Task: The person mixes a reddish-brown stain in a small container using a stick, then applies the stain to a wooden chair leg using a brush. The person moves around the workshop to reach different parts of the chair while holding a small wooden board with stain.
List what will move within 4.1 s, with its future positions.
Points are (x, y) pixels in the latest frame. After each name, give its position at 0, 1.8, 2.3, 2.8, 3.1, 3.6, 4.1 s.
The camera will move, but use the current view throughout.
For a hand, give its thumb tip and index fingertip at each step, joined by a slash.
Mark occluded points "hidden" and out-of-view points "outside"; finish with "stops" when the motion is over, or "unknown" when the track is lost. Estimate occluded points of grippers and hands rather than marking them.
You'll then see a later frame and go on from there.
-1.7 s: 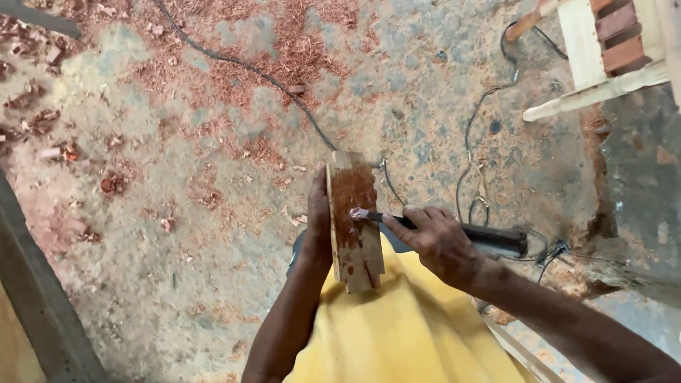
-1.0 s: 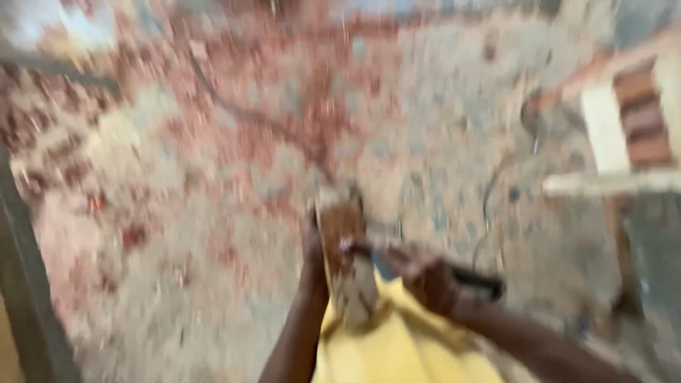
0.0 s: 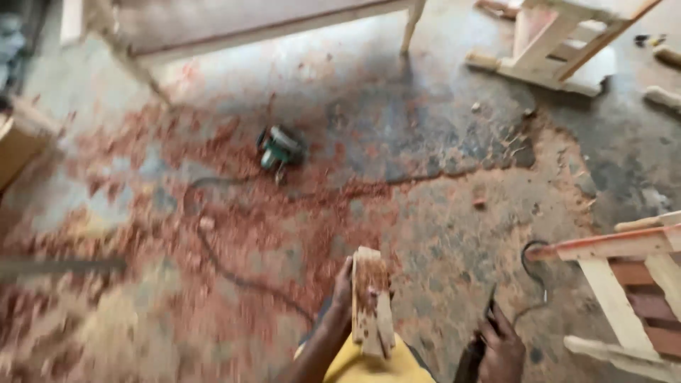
small stained wooden board: (372, 302) hidden hidden (619, 1) outside outside outside
chisel with dark wooden handle: (481, 338) (502, 142) (556, 92) outside outside outside outside
right hand: (479, 323)/(488, 307) (499, 143)/(504, 134) (541, 82)/(546, 76) outside outside outside outside

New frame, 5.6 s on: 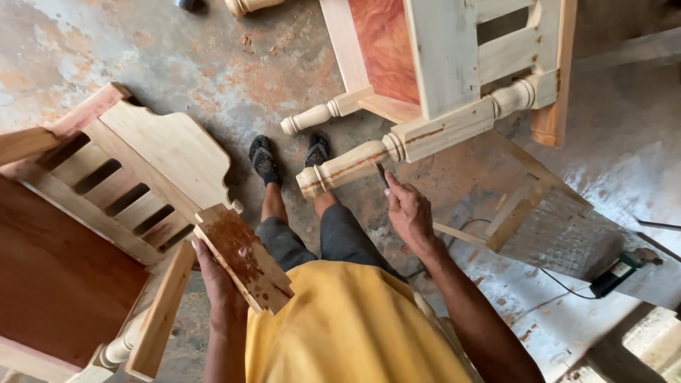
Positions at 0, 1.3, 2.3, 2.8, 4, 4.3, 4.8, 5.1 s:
small stained wooden board: (244, 259) (214, 246) (212, 248) (213, 248) (210, 251) stops
chisel with dark wooden handle: (410, 216) (397, 226) (402, 234) (388, 227) (394, 230) (383, 228) (391, 224) (394, 229)
left hand: (194, 242)/(227, 222) (165, 228)/(199, 210) (164, 230)/(193, 210) (165, 230)/(193, 211) (162, 234)/(191, 213) (165, 235)/(193, 215) (163, 236)/(193, 216) (159, 239)/(189, 217)
right hand: (390, 193)/(388, 172) (373, 183)/(377, 167) (374, 196)/(376, 182) (370, 191)/(371, 172) (368, 193)/(369, 177) (364, 194)/(365, 174) (364, 184)/(366, 170) (362, 191)/(362, 177)

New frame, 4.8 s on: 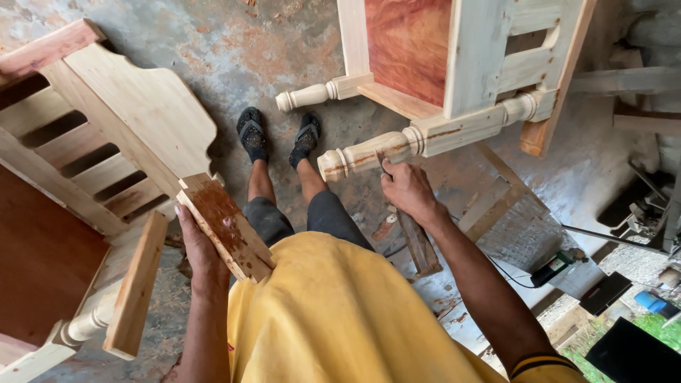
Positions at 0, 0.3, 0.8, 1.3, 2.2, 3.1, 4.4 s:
chisel with dark wooden handle: (405, 214) (408, 219) (402, 226) (384, 215) (401, 223) (394, 218) (387, 217)
right hand: (384, 174)/(385, 160) (381, 180)/(381, 166) (378, 191)/(379, 173) (372, 187)/(375, 167) (377, 186)/(377, 170) (371, 180)/(372, 165) (373, 188)/(370, 168)

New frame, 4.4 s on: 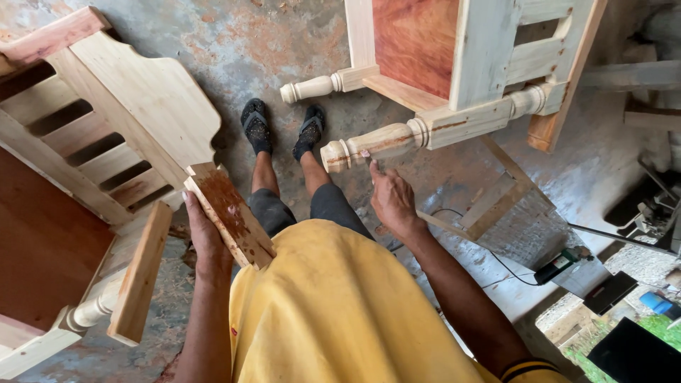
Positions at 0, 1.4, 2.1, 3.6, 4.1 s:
chisel with dark wooden handle: (393, 210) (403, 221) (395, 220) (437, 151) (443, 147)
right hand: (378, 180)/(376, 160) (376, 183)/(374, 165) (372, 184)/(372, 164) (392, 170)/(381, 149) (398, 159)/(390, 145)

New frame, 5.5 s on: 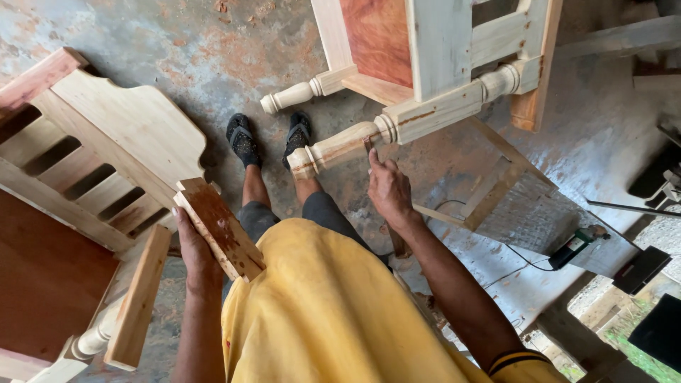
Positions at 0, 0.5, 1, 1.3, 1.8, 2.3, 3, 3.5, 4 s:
small stained wooden board: (220, 230) (218, 232) (221, 227) (223, 226) (224, 226) (241, 209) (273, 204) (260, 204) (229, 218)
chisel with dark wooden handle: (387, 200) (396, 202) (398, 202) (400, 199) (406, 212) (415, 211) (366, 195) (352, 210) (437, 194)
left hand: (174, 210)/(201, 190) (173, 214)/(201, 193) (176, 208)/(202, 190) (178, 206)/(205, 188) (180, 204)/(207, 184) (193, 187)/(223, 168) (229, 174)/(249, 168) (220, 175)/(258, 167) (176, 216)/(203, 188)
right hand: (372, 172)/(374, 148) (374, 160)/(374, 150) (374, 164)/(374, 154) (375, 162)/(376, 149) (380, 175)/(379, 163) (393, 180)/(396, 158) (329, 207)/(296, 194) (316, 215)/(289, 199) (396, 175)/(380, 165)

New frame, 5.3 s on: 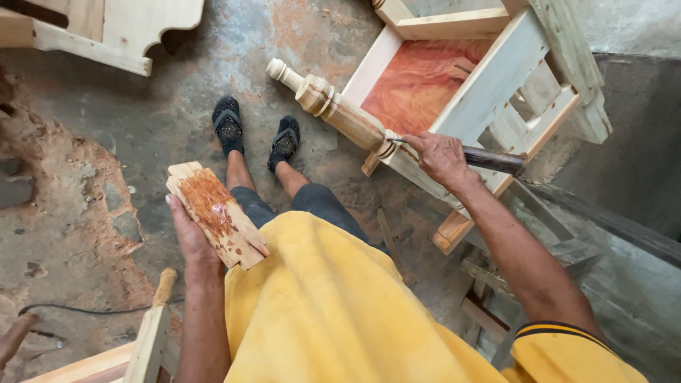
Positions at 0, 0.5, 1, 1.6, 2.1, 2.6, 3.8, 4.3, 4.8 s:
chisel with dark wooden handle: (458, 153) (452, 154) (454, 151) (461, 147) (459, 152) (457, 159) (475, 145) (461, 170) (463, 151)
right hand: (417, 145)/(403, 137) (415, 148)/(399, 137) (406, 146)/(404, 142) (407, 144)/(409, 147) (409, 148)/(409, 150) (407, 145)/(407, 147) (415, 149)/(422, 150) (423, 159)/(407, 148) (408, 145)/(412, 148)

